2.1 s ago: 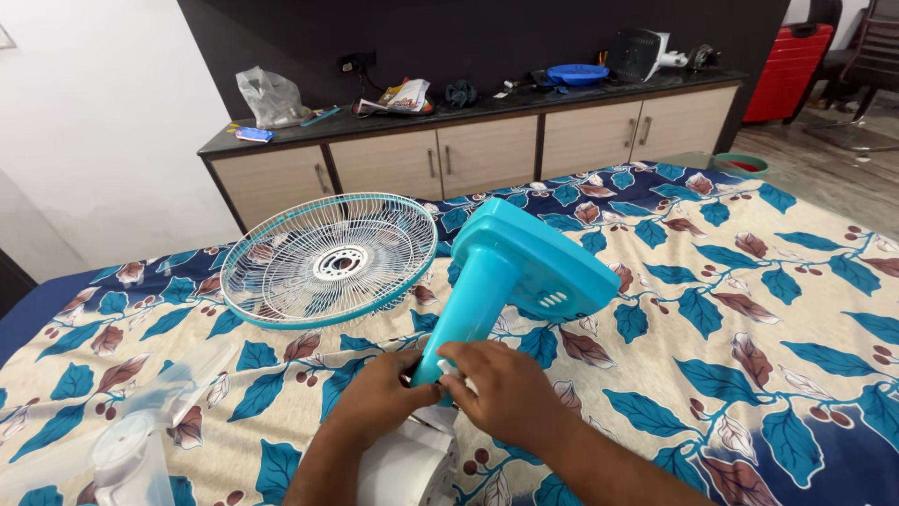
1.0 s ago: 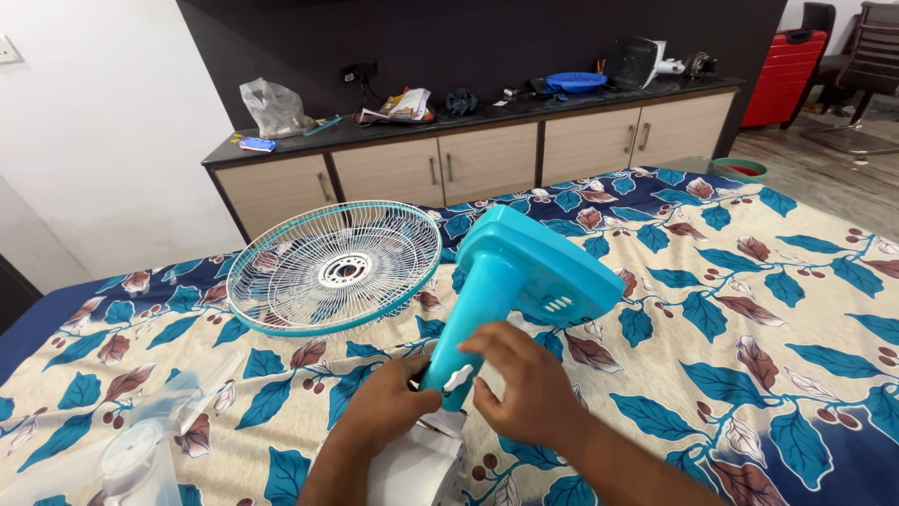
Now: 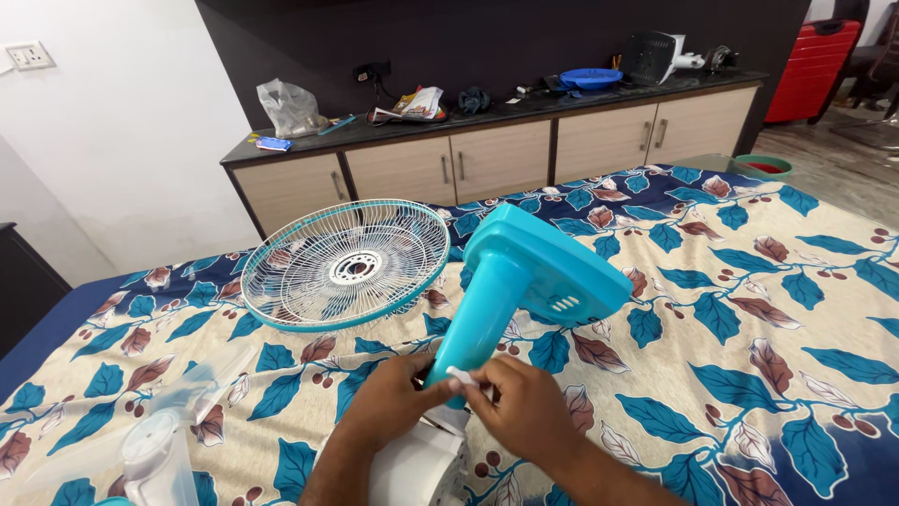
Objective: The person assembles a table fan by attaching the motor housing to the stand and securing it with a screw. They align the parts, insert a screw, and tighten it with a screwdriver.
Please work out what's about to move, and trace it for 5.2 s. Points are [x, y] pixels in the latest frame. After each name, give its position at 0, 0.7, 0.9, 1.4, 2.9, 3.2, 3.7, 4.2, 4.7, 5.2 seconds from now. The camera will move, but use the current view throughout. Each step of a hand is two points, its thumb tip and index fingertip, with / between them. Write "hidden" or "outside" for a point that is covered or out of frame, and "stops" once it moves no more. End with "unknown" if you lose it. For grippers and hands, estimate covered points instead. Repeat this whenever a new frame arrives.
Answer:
left hand: [458, 387]/[447, 379] [434, 371]/[450, 363] [433, 374]/[449, 374] [436, 378]/[455, 371] [437, 399]/[450, 377] [464, 406]/[443, 389] [454, 365]/[437, 382] [439, 361]/[435, 378] [436, 370]/[440, 372] [433, 393]/[432, 378]
right hand: [460, 397]/[474, 387] [457, 387]/[481, 381] [462, 370]/[470, 402] [456, 382]/[480, 380] [475, 364]/[479, 350] [472, 389]/[479, 381] [459, 401]/[472, 401] [464, 397]/[456, 362] [460, 360]/[471, 393] [453, 384]/[461, 346]

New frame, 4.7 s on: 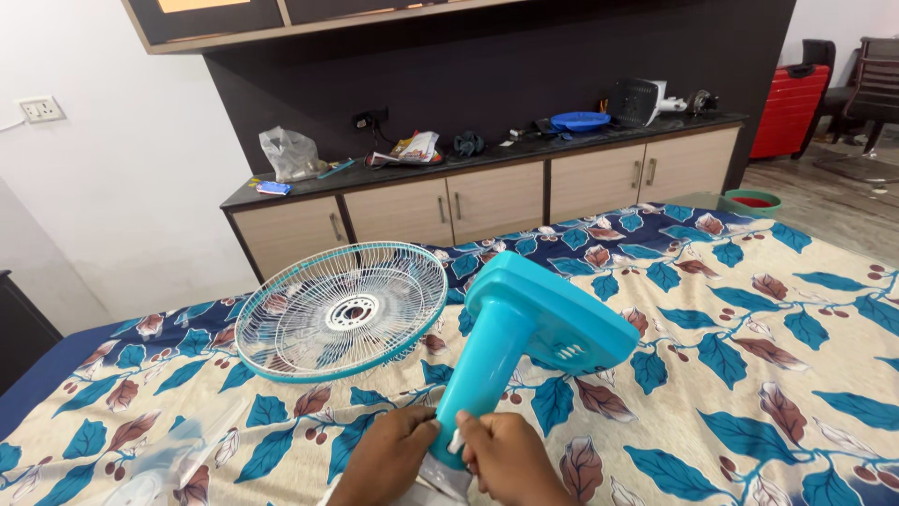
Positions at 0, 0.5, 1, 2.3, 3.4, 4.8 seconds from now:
teal table fan stand with white motor housing: [494, 346] [493, 347] [494, 347] [486, 365] [534, 437] [537, 441]
white wing screw knob: [458, 439] [456, 430] [452, 432] [450, 474] stops
left hand: [435, 425]/[439, 426] [432, 450]/[431, 433] [438, 450]/[437, 433] outside/[319, 489] outside outside
right hand: [460, 413]/[472, 448] [453, 440]/[460, 399] [452, 452]/[452, 419] [591, 357]/[593, 342] outside/[696, 486] outside

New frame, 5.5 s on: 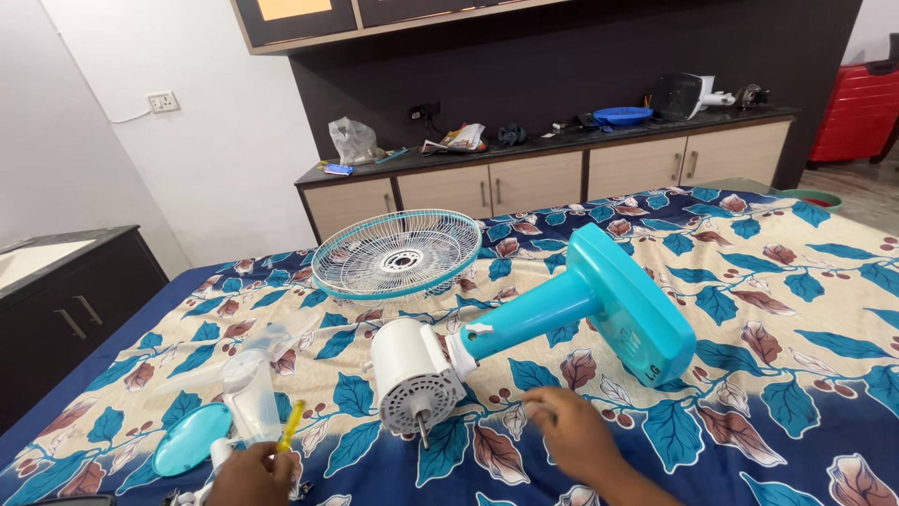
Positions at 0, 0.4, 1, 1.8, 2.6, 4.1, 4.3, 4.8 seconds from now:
teal table fan stand with white motor housing: [539, 312] [539, 312] [539, 309] [541, 330] [544, 321] stops
yellow-handled screwdriver: [288, 433] [324, 449] [324, 445] [324, 445] [324, 445] hidden hidden hidden
left hand: [286, 456]/[278, 453] [332, 458]/[309, 439] [415, 408]/[436, 417] [384, 420]/[390, 441] [459, 386]/[463, 322] [469, 341]/[492, 335] [473, 330]/[469, 312] [468, 345]/[481, 332]
right hand: [530, 411]/[527, 402] [560, 381]/[556, 409] [620, 357]/[696, 340] [610, 396]/[668, 382] [530, 322]/[518, 327] [534, 320]/[510, 326] [536, 322]/[510, 330] [538, 320]/[513, 322]

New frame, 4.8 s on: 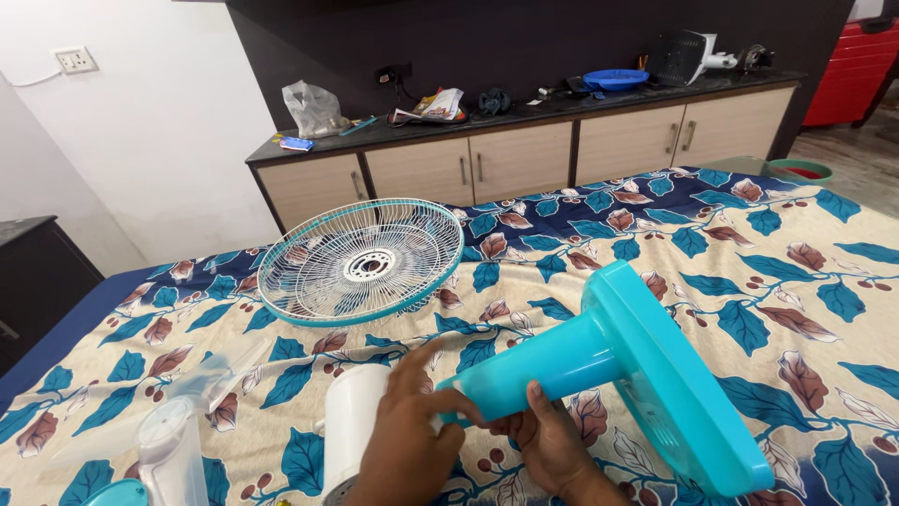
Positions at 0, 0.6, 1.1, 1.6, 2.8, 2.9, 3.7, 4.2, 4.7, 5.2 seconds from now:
left hand: [449, 426]/[467, 409] [444, 422]/[467, 422] [452, 412]/[458, 378] [459, 422]/[456, 393] [462, 439]/[457, 385] [464, 453]/[471, 395] [470, 445]/[457, 430] [470, 444]/[459, 422] [470, 444]/[459, 424] [464, 454]/[471, 414]

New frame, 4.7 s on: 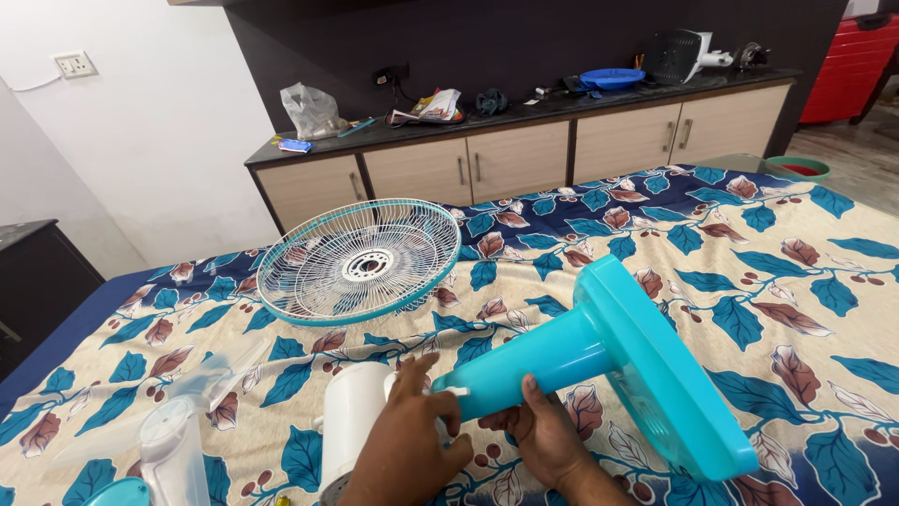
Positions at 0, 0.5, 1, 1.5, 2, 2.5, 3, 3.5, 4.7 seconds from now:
left hand: [465, 443]/[454, 423] [459, 453]/[466, 413] [462, 446]/[462, 381] [461, 448]/[455, 416] [445, 401]/[442, 383] [443, 422]/[452, 385] [445, 412]/[425, 391] [436, 408]/[434, 367] [438, 406]/[445, 382]
right hand: [534, 374]/[499, 377] [535, 373]/[498, 377] [535, 374]/[500, 376] [536, 376]/[500, 377] [481, 440]/[498, 421] [477, 433]/[468, 406] [476, 427]/[480, 414] [476, 429]/[458, 370] [476, 426]/[476, 402]

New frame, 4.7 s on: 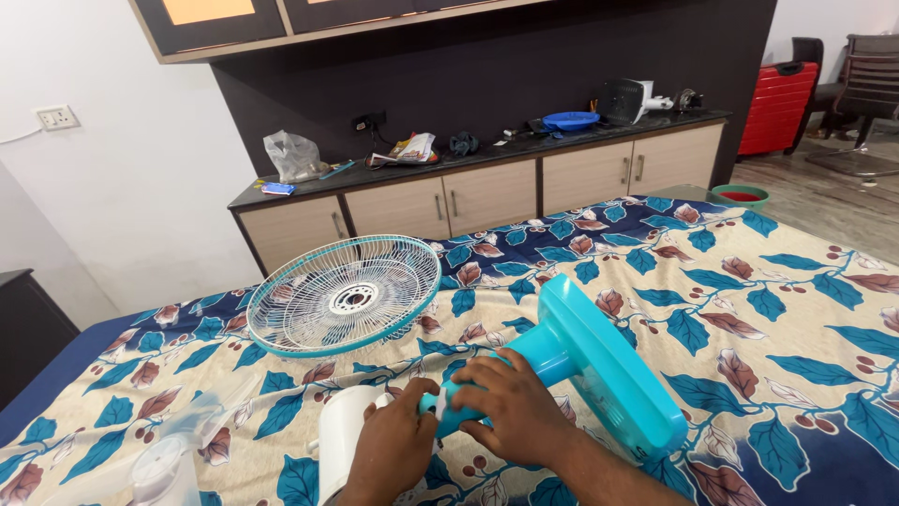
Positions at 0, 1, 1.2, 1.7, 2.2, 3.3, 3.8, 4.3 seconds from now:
left hand: [427, 418]/[431, 396] [432, 416]/[417, 391] [426, 408]/[414, 405] [432, 414]/[417, 398] [430, 410]/[415, 398] [433, 419]/[416, 402] stops
right hand: [462, 432]/[461, 410] [464, 437]/[444, 398] [461, 436]/[451, 411] [464, 432]/[452, 394] [465, 433]/[452, 399] [460, 433]/[446, 380] [455, 432]/[455, 421] [463, 434]/[450, 396]

